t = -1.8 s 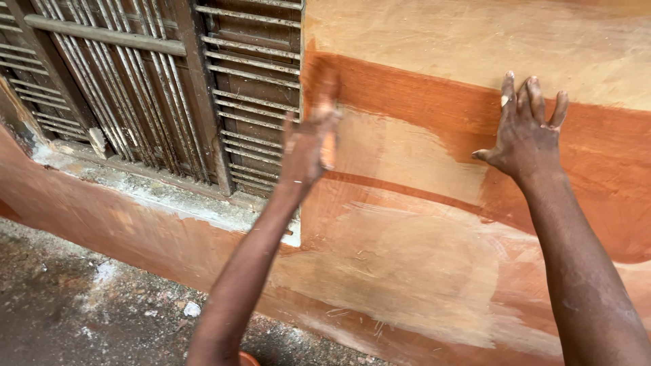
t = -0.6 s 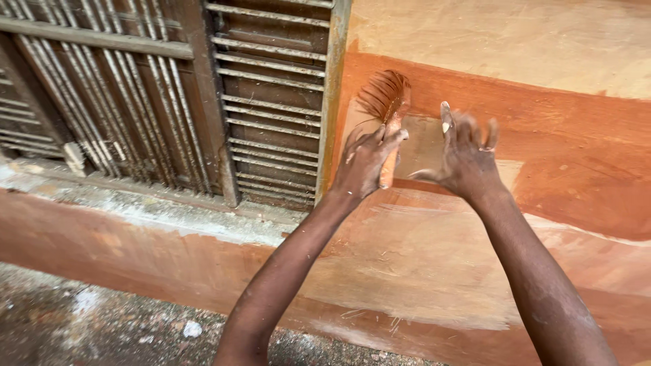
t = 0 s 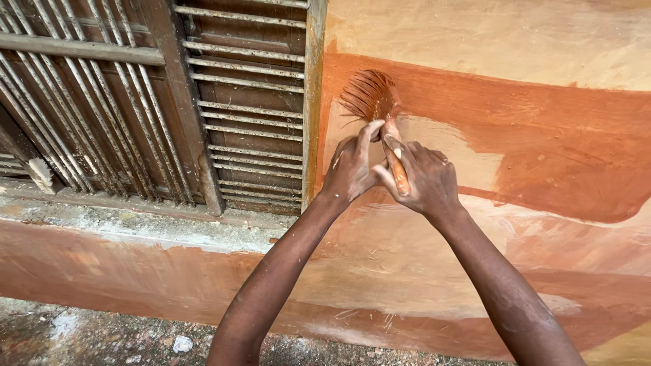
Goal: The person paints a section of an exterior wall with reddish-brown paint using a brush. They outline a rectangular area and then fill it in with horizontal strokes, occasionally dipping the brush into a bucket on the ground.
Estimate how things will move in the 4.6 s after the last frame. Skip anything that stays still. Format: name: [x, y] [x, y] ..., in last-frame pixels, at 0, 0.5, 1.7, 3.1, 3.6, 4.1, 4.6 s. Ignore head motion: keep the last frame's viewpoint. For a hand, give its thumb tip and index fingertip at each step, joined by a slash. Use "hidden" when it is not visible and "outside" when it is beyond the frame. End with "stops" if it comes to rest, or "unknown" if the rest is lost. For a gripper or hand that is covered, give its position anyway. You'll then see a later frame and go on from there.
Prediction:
paintbrush with orange handle: [389, 124] [484, 146] [557, 159] [541, 215] [529, 224] [637, 178] [588, 191]
left hand: [397, 170]/[378, 121] [380, 166]/[374, 131] [393, 148]/[411, 65] [478, 189]/[491, 144] [472, 193]/[485, 146] [477, 194]/[483, 148] [479, 195]/[487, 146]
right hand: [375, 170]/[388, 135] [497, 183]/[491, 170] [572, 198]/[572, 190] [555, 250]/[558, 235] [524, 237]/[535, 221] [622, 192]/[637, 184] [596, 200]/[609, 187]

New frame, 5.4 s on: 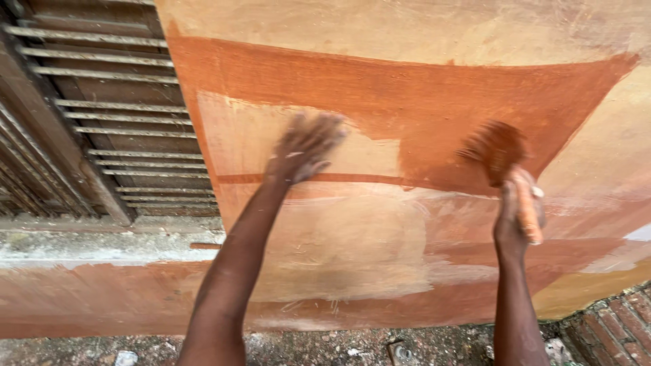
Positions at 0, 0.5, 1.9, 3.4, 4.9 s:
paintbrush with orange handle: [513, 176] [393, 166] [391, 178] [424, 190] [295, 153]
left hand: [333, 166]/[347, 129] [317, 170]/[328, 128] [280, 178]/[288, 138] stops
right hand: [508, 183]/[511, 177] [393, 179]/[398, 166] [380, 179]/[393, 170] [414, 197]/[430, 192] [290, 167]/[306, 153]

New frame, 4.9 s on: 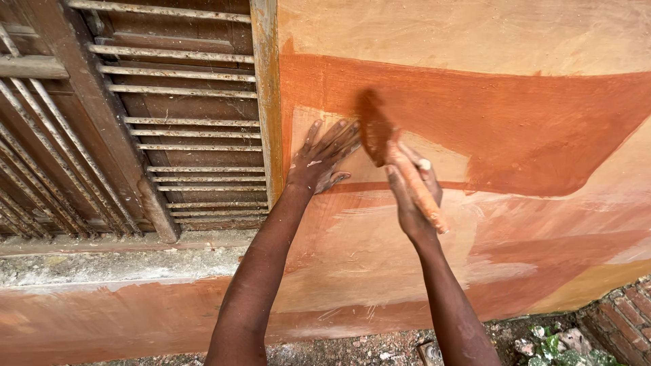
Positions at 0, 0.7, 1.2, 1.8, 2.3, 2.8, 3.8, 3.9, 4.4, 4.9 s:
paintbrush with orange handle: [395, 155] [504, 182] [423, 151] [472, 153] [488, 141] [635, 140] outside [614, 135] [648, 132] [499, 197]
left hand: [349, 177]/[364, 138] [350, 177]/[367, 139] [349, 178]/[365, 139] [349, 179]/[364, 139] [345, 172]/[353, 138] [341, 164]/[351, 124] [458, 156]/[475, 71] [457, 156]/[473, 71] [452, 155]/[470, 73] [477, 154]/[459, 113]
right hand: [394, 168]/[402, 154] [491, 180]/[509, 181] [422, 163]/[433, 147] [468, 157]/[485, 148] [487, 153]/[492, 137] [611, 140]/[618, 131] [640, 133]/[640, 129] [596, 140]/[597, 132] [643, 140]/[645, 133] [495, 219]/[499, 204]

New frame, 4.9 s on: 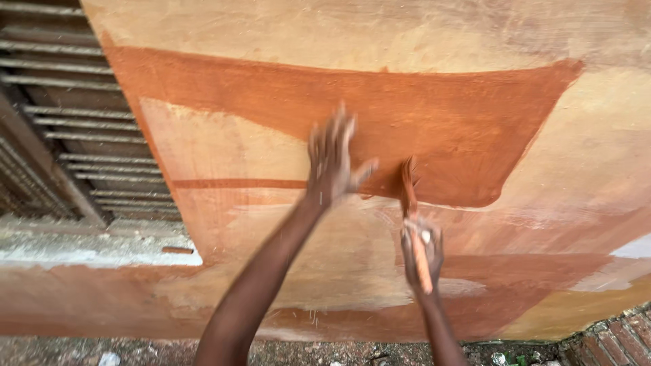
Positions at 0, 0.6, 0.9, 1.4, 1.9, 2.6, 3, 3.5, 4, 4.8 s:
paintbrush with orange handle: [412, 219] [320, 290] [266, 267] [241, 231] [227, 222] [235, 230] [182, 212] [204, 228] [199, 177] [172, 146]
left hand: [373, 169]/[343, 125] [324, 301]/[330, 304] [263, 279]/[272, 279] [239, 238]/[250, 232] [221, 231]/[233, 228] [232, 252]/[242, 244] [188, 221]/[181, 209] [208, 238]/[212, 237] [205, 200]/[199, 187] [164, 149]/[184, 158]
right hand: [404, 241]/[413, 226] [326, 305]/[329, 287] [262, 303]/[273, 275] [261, 267]/[258, 245] [246, 226]/[252, 204] [278, 164]/[289, 143] [276, 163]/[288, 142] [273, 161]/[284, 141] [270, 170]/[287, 139] [271, 177]/[284, 139]

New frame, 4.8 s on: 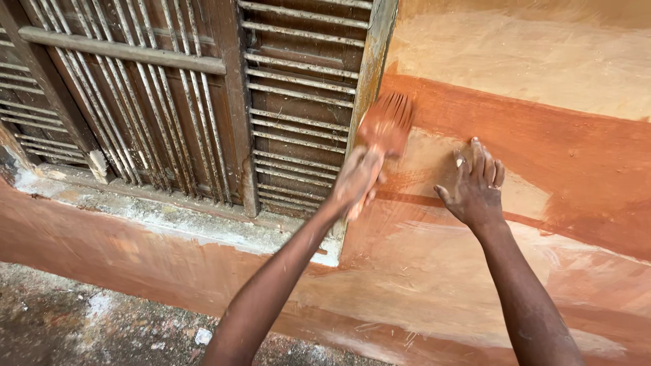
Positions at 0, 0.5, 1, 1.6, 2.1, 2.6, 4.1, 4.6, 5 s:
paintbrush with orange handle: [376, 150] [359, 217] [399, 150] [421, 160] [506, 174] [581, 184] [640, 205] outside [598, 192]
left hand: [373, 153]/[380, 162] [357, 196]/[380, 202] [411, 169]/[389, 151] [426, 164]/[415, 164] [517, 187]/[503, 177] [545, 193]/[530, 176] [482, 146]/[548, 118] [483, 145]/[545, 117] [502, 152]/[564, 118]
right hand: [437, 189]/[460, 155] [430, 200]/[452, 153] [471, 194]/[495, 150] [488, 204]/[498, 158] [504, 260]/[540, 186] [581, 207]/[592, 189] [630, 203]/[642, 191] outside [575, 203]/[587, 195]

